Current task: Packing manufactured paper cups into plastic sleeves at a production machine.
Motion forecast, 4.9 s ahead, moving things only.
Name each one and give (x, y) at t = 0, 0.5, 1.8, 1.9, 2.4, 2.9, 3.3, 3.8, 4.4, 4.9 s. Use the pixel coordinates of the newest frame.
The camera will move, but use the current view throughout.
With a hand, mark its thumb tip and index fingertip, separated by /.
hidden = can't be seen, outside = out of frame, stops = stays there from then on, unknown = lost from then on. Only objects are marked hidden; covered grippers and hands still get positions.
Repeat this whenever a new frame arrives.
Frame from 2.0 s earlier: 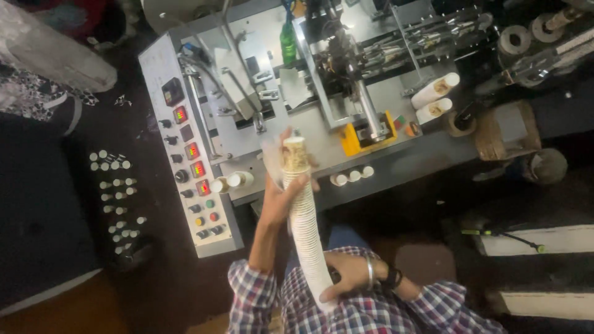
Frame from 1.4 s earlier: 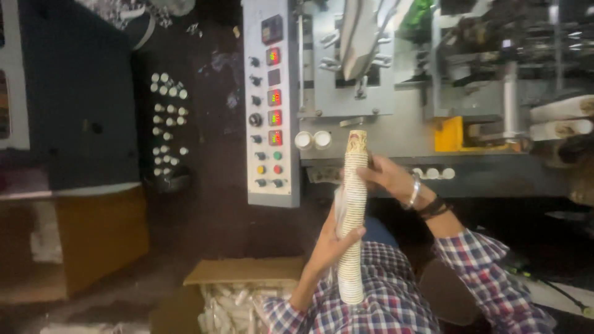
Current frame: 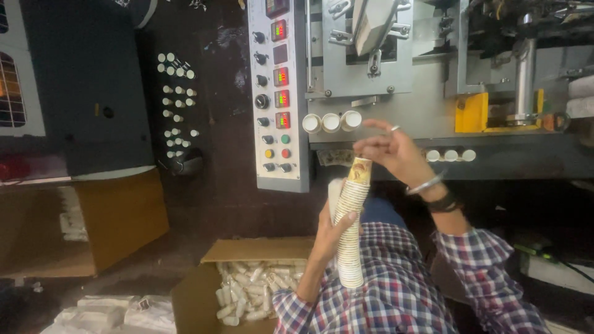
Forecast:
bunch of clear plastic sleeves: (334, 199) (322, 202) (321, 204) (313, 204) (325, 196) (345, 195) (322, 202) (308, 206) (310, 198) (330, 196)
stack of printed paper cups: (350, 223) (342, 225) (338, 207) (331, 205) (349, 199) (383, 164) (386, 115) (392, 113) stops
short stack of paper cups: hidden hidden (377, 119) (367, 115) stops
few nested printed paper cups: hidden hidden hidden hidden hidden hidden hidden hidden (426, 104) (345, 185)
left hand: (355, 213)/(345, 184) (344, 213)/(336, 184) (339, 213)/(337, 198) (332, 212)/(331, 199) (339, 203)/(346, 189) (344, 186)/(362, 192) (317, 191)/(329, 180) (293, 188)/(311, 176) (315, 193)/(322, 186) (332, 181)/(337, 189)
right hand: (366, 153)/(362, 129) (352, 122)/(360, 94) (365, 128)/(382, 108) (360, 125)/(377, 104) (367, 167)/(366, 148) (364, 183)/(373, 169) (375, 123)/(392, 104) (393, 115)/(410, 94) (410, 118)/(441, 90) (384, 149)/(400, 126)

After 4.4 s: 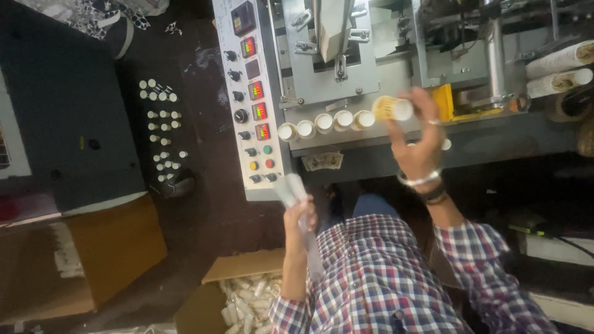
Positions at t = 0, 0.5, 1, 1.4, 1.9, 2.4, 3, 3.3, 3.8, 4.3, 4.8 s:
bunch of clear plastic sleeves: (301, 210) (320, 206) (305, 216) (305, 218) (301, 221) (302, 220) (301, 222) (303, 222) (312, 213) (366, 186) (453, 180)
stack of printed paper cups: (364, 120) (364, 120) (362, 119) (379, 112) (372, 116) (379, 123) (385, 120) (366, 120) (363, 119) (355, 118) (355, 118)
few nested printed paper cups: (394, 109) (333, 193) (316, 202) (315, 204) (309, 207) (309, 206) (309, 208) (310, 205) (322, 198) (392, 177) outside
left hand: (304, 205)/(311, 197) (320, 191)/(326, 198) (301, 202)/(309, 206) (302, 204)/(309, 205) (295, 209)/(302, 208) (295, 207)/(302, 205) (295, 208)/(303, 205) (297, 206)/(304, 204) (307, 197)/(315, 196) (371, 183)/(384, 184) (460, 173)/(454, 170)
right hand: (381, 124)/(405, 95) (364, 155)/(375, 131) (355, 128)/(368, 107) (367, 123)/(379, 103) (367, 124)/(382, 102) (373, 132)/(388, 119) (373, 128)/(390, 108) (357, 132)/(370, 109) (365, 127)/(374, 105) (398, 183)/(402, 161) outside

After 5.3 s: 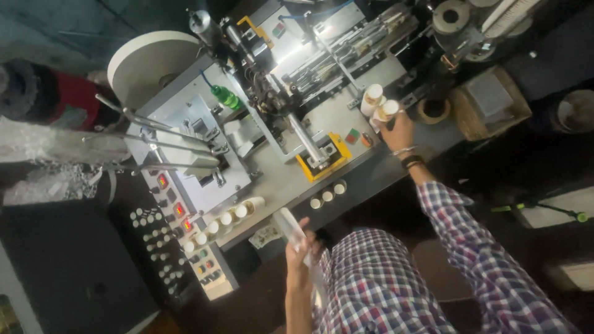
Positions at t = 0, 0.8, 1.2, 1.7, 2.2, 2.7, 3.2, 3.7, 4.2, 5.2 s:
bunch of clear plastic sleeves: (302, 246) (328, 210) (325, 210) (318, 205) (326, 210) (330, 207) (313, 212) (307, 211) (312, 211) (294, 239)
few nested printed paper cups: (388, 109) (401, 181) (421, 180) (413, 192) (447, 175) (404, 179) (386, 123) (434, 140) (404, 176) hidden
small stack of yellow-printed cups: (382, 116) (384, 188) (402, 185) (393, 193) (423, 178) (384, 178) (383, 120) (411, 139) (380, 176) (338, 126)
yellow-printed paper cup: hidden (349, 196) (351, 191) (353, 204) (357, 231) (359, 228) (347, 208) (340, 196) (345, 195) (323, 217)
left hand: (305, 240)/(305, 221) (347, 206)/(350, 206) (350, 206)/(353, 201) (342, 202)/(346, 200) (352, 211)/(351, 209) (353, 209)/(357, 202) (333, 205)/(337, 199) (328, 200)/(331, 196) (335, 203)/(335, 196) (311, 228)/(314, 212)
right hand: (373, 122)/(388, 109) (368, 202)/(374, 176) (384, 196)/(396, 169) (377, 209)/(385, 179) (412, 195)/(413, 163) (370, 190)/(382, 165) (376, 125)/(389, 110) (393, 146)/(413, 126) (368, 191)/(379, 167) (353, 133)/(345, 116)

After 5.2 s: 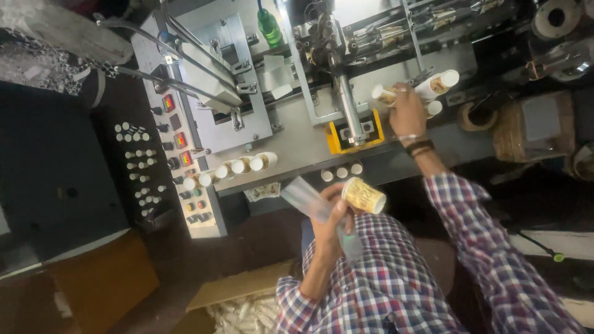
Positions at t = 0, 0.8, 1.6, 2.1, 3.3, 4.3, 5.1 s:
bunch of clear plastic sleeves: (317, 209) (319, 206) (340, 196) (317, 195) (306, 178) (244, 243) (243, 194)
stack of printed paper cups: (263, 161) (263, 161) (263, 161) (263, 161) (263, 161) (263, 161) (239, 180)
small stack of yellow-printed cups: (390, 96) (484, 114) (422, 103) stops
yellow-printed paper cup: (364, 197) (357, 184) (382, 173) outside outside hidden hidden
left hand: (341, 203)/(344, 186) (343, 197)/(343, 193) (356, 182)/(359, 182) (335, 182)/(335, 171) (309, 187)/(309, 188) (252, 234)/(258, 236) (252, 182)/(255, 182)
right hand: (397, 110)/(396, 88) (459, 111)/(493, 99) (447, 150)/(445, 134) (586, 38)/outside (346, 195)/(342, 193) (266, 242)/(261, 250) (245, 167)/(242, 160)

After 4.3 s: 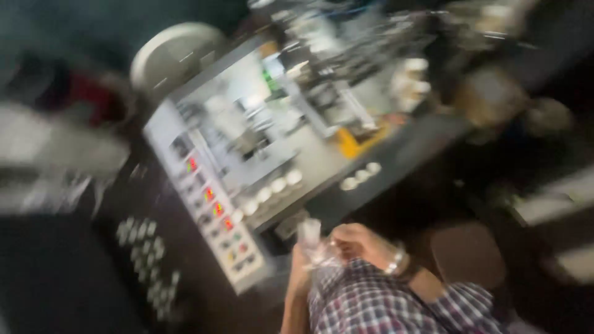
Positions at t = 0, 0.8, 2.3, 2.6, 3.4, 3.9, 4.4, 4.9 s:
bunch of clear plastic sleeves: (314, 249) (283, 222) hidden (278, 257) (290, 237) (282, 249) (263, 236) (289, 232)
stack of printed paper cups: (293, 177) (287, 196) outside hidden hidden hidden hidden hidden
short stack of paper cups: (278, 186) (278, 186) (278, 186) (278, 186) (278, 186) (278, 186) (278, 186) (294, 215)
clear plastic sleeve: hidden hidden hidden hidden (272, 242) (302, 257) (284, 232) (295, 218)
left hand: (315, 242)/(320, 244) (290, 206)/(291, 207) unknown
right hand: (339, 231)/(337, 242) (287, 184)/(282, 180) (290, 305)/(287, 293) (285, 259)/(294, 254) (318, 225)/(305, 225) (304, 236)/(309, 243) (281, 212)/(279, 214) (286, 205)/(283, 202)

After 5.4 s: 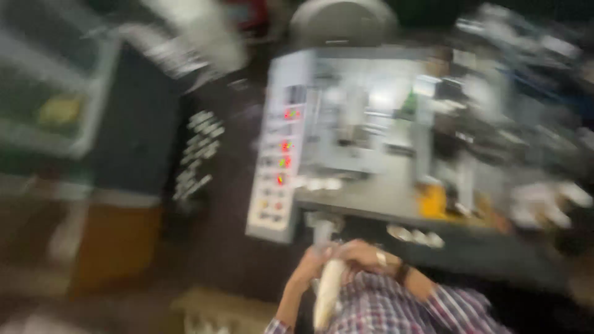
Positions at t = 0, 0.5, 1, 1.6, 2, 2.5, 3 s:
bunch of clear plastic sleeves: (322, 237) (278, 286) outside (317, 263) (365, 238) (354, 228) (337, 222)
short stack of paper cups: (328, 289) (297, 327) (266, 327) hidden hidden hidden hidden
clear plastic sleeve: (328, 289) (300, 325) (269, 326) hidden hidden hidden hidden
left hand: (335, 251)/(338, 247) (291, 295)/(292, 283) (268, 319)/(260, 327) (323, 261)/(329, 268) (375, 239)/(379, 239) (370, 239)/(370, 244) (350, 231)/(353, 233)
right hand: (341, 249)/(337, 259) (295, 283)/(289, 273) (291, 283)/(287, 276) (340, 245)/(347, 252) (387, 233)/(378, 229) (386, 241)/(383, 251) (371, 233)/(367, 233)

